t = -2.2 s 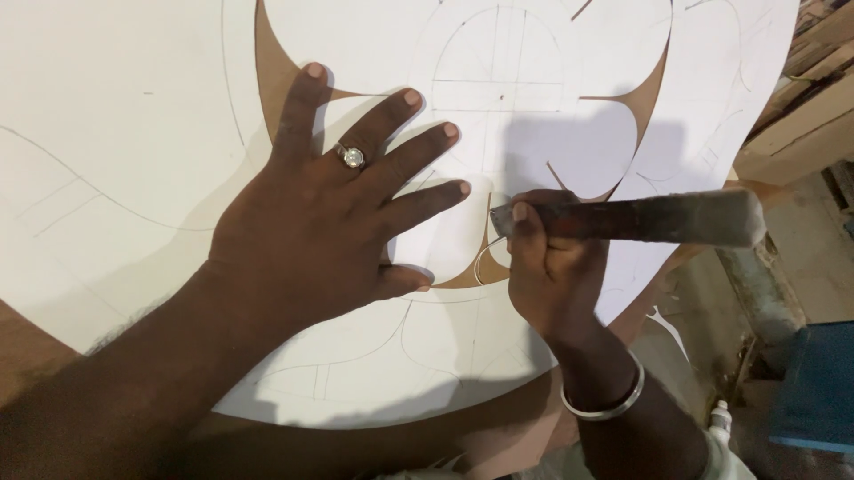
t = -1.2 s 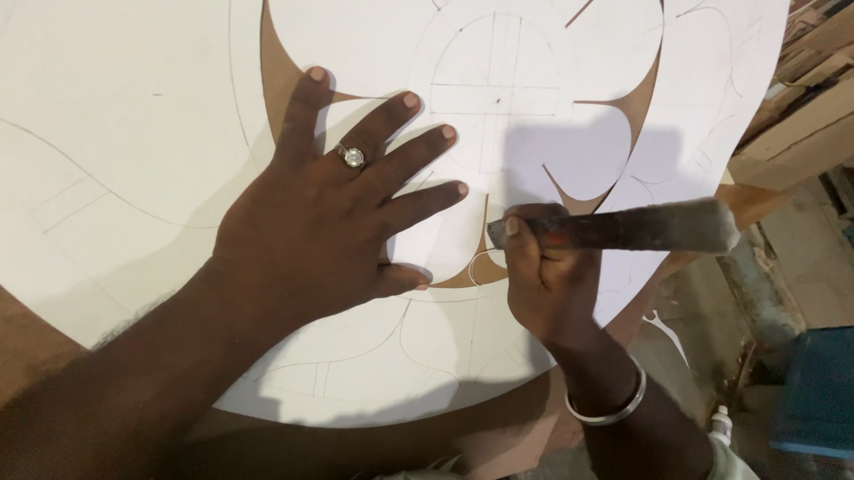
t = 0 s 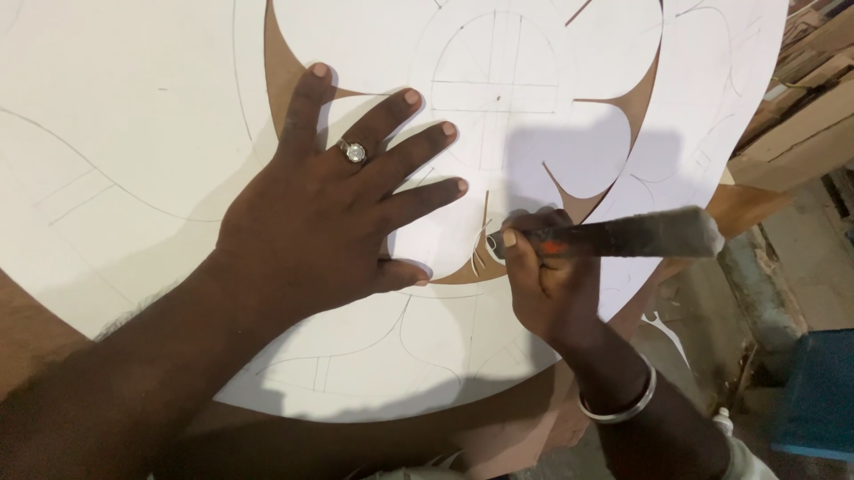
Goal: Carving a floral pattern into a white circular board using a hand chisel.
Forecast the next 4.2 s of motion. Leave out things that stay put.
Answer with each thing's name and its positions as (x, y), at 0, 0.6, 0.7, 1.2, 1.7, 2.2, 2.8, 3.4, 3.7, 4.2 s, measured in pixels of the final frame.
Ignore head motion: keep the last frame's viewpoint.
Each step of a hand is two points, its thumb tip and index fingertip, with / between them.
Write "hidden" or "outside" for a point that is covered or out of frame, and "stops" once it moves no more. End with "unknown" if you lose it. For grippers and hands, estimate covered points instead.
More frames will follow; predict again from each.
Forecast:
long flat hand chisel: (606, 239) (601, 241) (601, 242) (598, 245) (628, 242) (575, 264) (591, 360) (485, 419) (489, 390) (608, 435)
white circular board with flower cutout: (478, 113) (478, 115) (479, 115) (480, 114) (478, 114) (495, 109) (510, 116) (469, 308) (466, 288) (473, 355)
left hand: (420, 281)/(451, 185) (421, 282)/(452, 186) (423, 283)/(455, 185) (424, 281)/(455, 184) (425, 284)/(455, 186) (431, 287)/(465, 186) (429, 310)/(428, 145) (410, 181)/outside (418, 118)/outside (429, 245)/(458, 137)
right hand: (511, 233)/(507, 231) (509, 239)/(507, 240) (509, 241)/(507, 243) (508, 248)/(506, 245) (530, 258)/(523, 248) (556, 288)/(553, 239) (570, 314)/(578, 269) (463, 372)/(455, 319) (486, 343)/(482, 314) (544, 395)/(529, 344)

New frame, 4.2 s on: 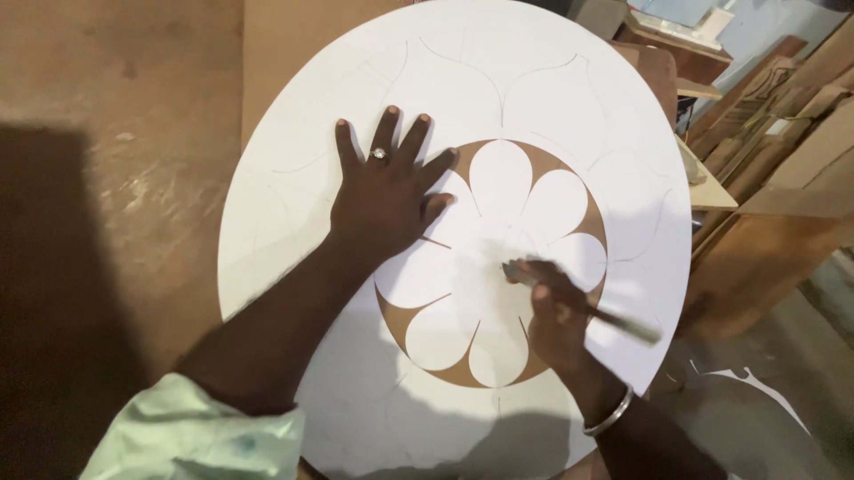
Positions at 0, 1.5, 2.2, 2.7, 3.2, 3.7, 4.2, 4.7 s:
long flat hand chisel: (582, 305) (562, 197) (562, 192) (558, 191) (557, 194) (555, 195) stops
white circular board with flower cutout: (483, 253) (462, 249) stops
right hand: (536, 288)/(523, 266) (502, 198)/(497, 201) (496, 196)/(494, 201) (489, 196)/(489, 204) (488, 202)/(488, 208) (489, 207)/(487, 210) (490, 211)/(489, 216) (491, 217)/(490, 223)

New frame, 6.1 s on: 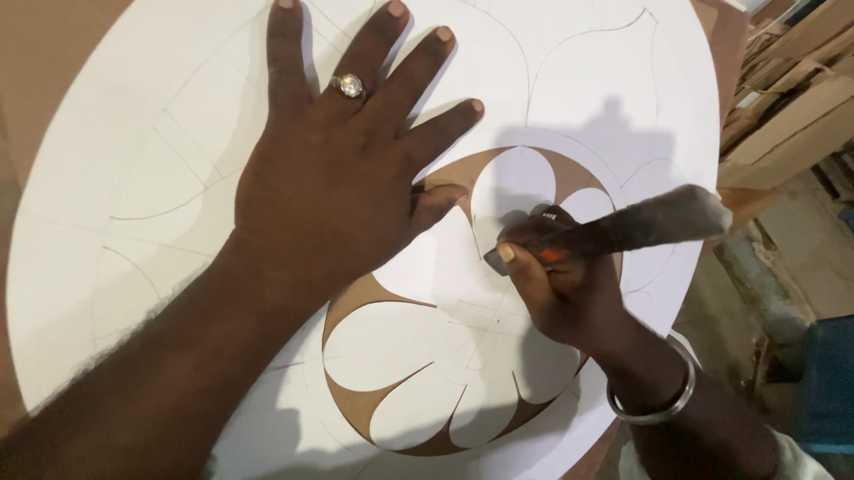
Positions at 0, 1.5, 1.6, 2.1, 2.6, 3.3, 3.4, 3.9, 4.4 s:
long flat hand chisel: (608, 233) (611, 168) (611, 165) (568, 269) (565, 267) (561, 250) (558, 253) (562, 354) (554, 296)
white circular board with flower cutout: (460, 300) (537, 267) (526, 253) (518, 236) (515, 227) (517, 226) (514, 227) (512, 235) (511, 185)
left hand: (464, 199)/(468, 104) (387, 372)/(346, 292) (382, 362)/(346, 292) (380, 341)/(347, 270) (380, 336)/(348, 267) (378, 336)/(349, 265) (379, 336)/(348, 265) (366, 344)/(330, 270) (370, 391)/(324, 310)
right hand: (507, 250)/(506, 247) (545, 128)/(544, 112) (536, 153)/(525, 150) (496, 252)/(484, 261) (492, 246)/(481, 251) (482, 241)/(477, 252) (478, 246)/(473, 254) (500, 307)/(497, 294) (503, 235)/(503, 213)

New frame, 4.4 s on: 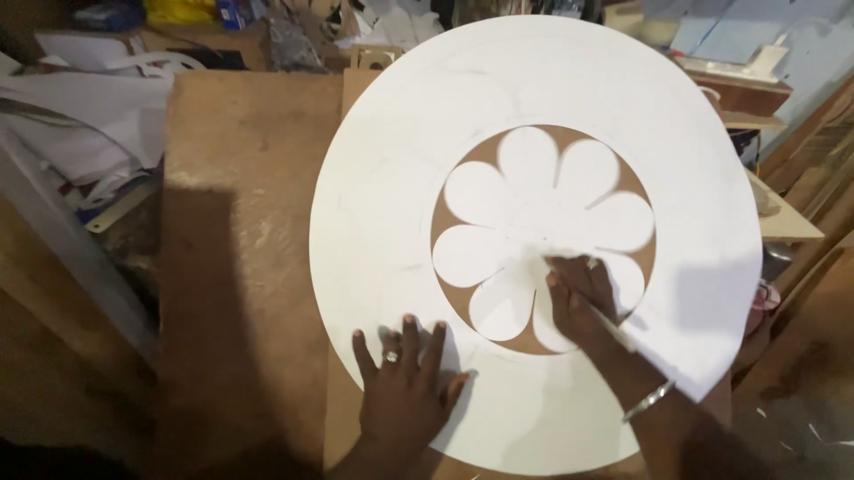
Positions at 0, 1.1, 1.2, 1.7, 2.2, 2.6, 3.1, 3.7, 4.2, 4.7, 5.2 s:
long flat hand chisel: (600, 317) (640, 260) (633, 278) (627, 263) (626, 252) (616, 250) (615, 252) (617, 254) (621, 259) (623, 263) (628, 267)
white circular board with flower cutout: (543, 240) (516, 220) (514, 218) (518, 218) (520, 215) (521, 215) (520, 216) (519, 214) stops
left hand: (466, 375)/(436, 321) (514, 355)/(510, 307) (513, 351)/(510, 303) (512, 346)/(511, 300) (513, 343)/(512, 298) (510, 339)/(511, 295) stops
right hand: (554, 275)/(552, 260) (577, 257)/(574, 258) (565, 276)/(560, 276) (554, 261)/(551, 267) (551, 254)/(552, 261) (551, 256)/(550, 264) (553, 259)/(552, 266) (551, 261)/(551, 271) (552, 268)/(551, 276) (552, 273)/(552, 276) (555, 279)/(553, 280)

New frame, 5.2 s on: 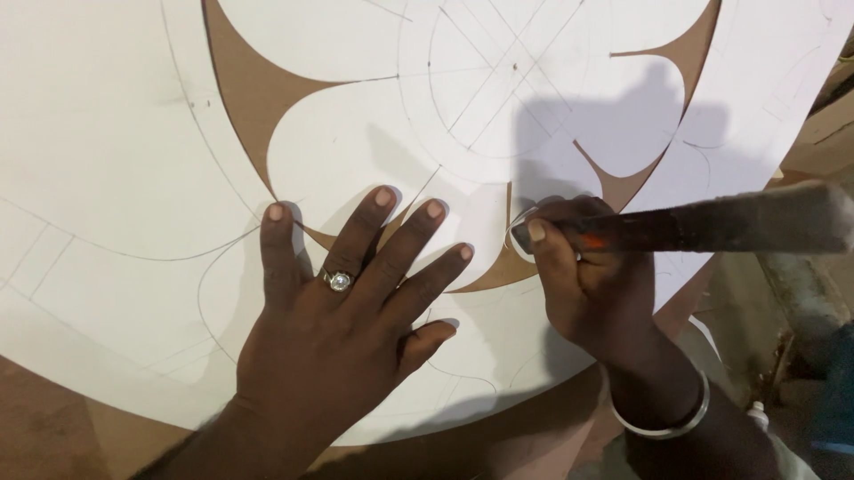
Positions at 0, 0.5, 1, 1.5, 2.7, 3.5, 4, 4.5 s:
long flat hand chisel: (683, 228) (682, 230) (680, 241) (667, 245) (588, 358) (708, 286) (682, 214) (686, 213)
white circular board with flower cutout: (502, 80) (502, 77) (503, 79) (506, 76) (486, 93) (490, 93) (508, 89) (512, 86)
left hand: (453, 334)/(459, 253) (454, 336)/(460, 249) (454, 332)/(460, 245) (453, 330)/(462, 243) (443, 358)/(443, 265) (454, 357)/(439, 264) (461, 342)/(451, 254) (463, 325)/(456, 242)
right hand: (541, 225)/(535, 223) (541, 230)/(535, 227) (535, 234)/(533, 232) (538, 248)/(539, 243) (569, 296)/(565, 260) (620, 240)/(600, 209) (560, 191)/(548, 198) (563, 186)/(552, 186)

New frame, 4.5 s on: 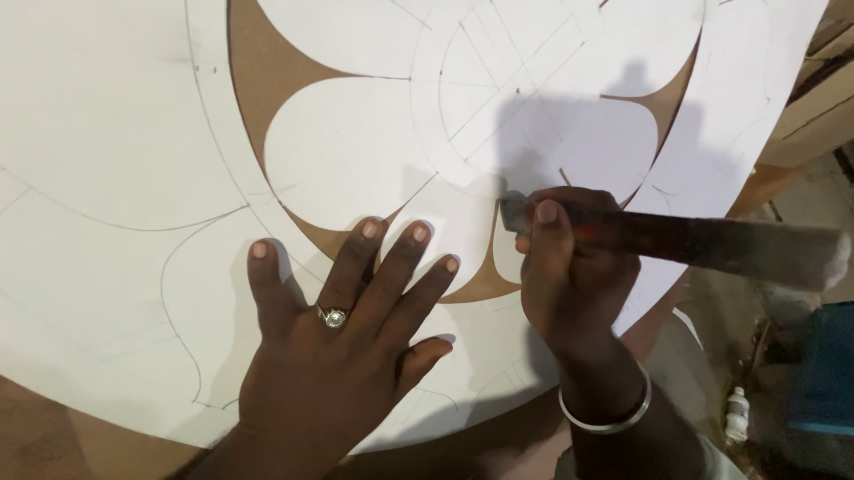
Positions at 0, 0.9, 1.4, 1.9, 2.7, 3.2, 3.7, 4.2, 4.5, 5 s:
long flat hand chisel: (671, 237) (667, 228) (663, 237) (647, 246) (628, 265) (623, 264) (611, 261) (626, 270) (653, 333) (525, 417)
white circular board with flower cutout: (503, 103) (499, 102) (496, 101) (493, 100) (490, 99) (489, 97) (489, 97) (496, 95) (498, 94) (538, 179)
left hand: (450, 345)/(444, 261) (447, 347)/(444, 260) (446, 345)/(442, 257) (445, 345)/(442, 258) (440, 346)/(437, 260) (439, 342)/(440, 257) (441, 339)/(438, 257) (447, 345)/(442, 261) (447, 350)/(439, 265) (413, 336)/(413, 245)
right hand: (552, 206)/(540, 204) (536, 203)/(525, 213) (530, 216)/(520, 223) (525, 227)/(516, 231) (511, 246)/(507, 249) (511, 250)/(505, 249) (507, 255)/(505, 259) (512, 274)/(514, 266) (610, 263)/(608, 232) (511, 379)/(512, 363)

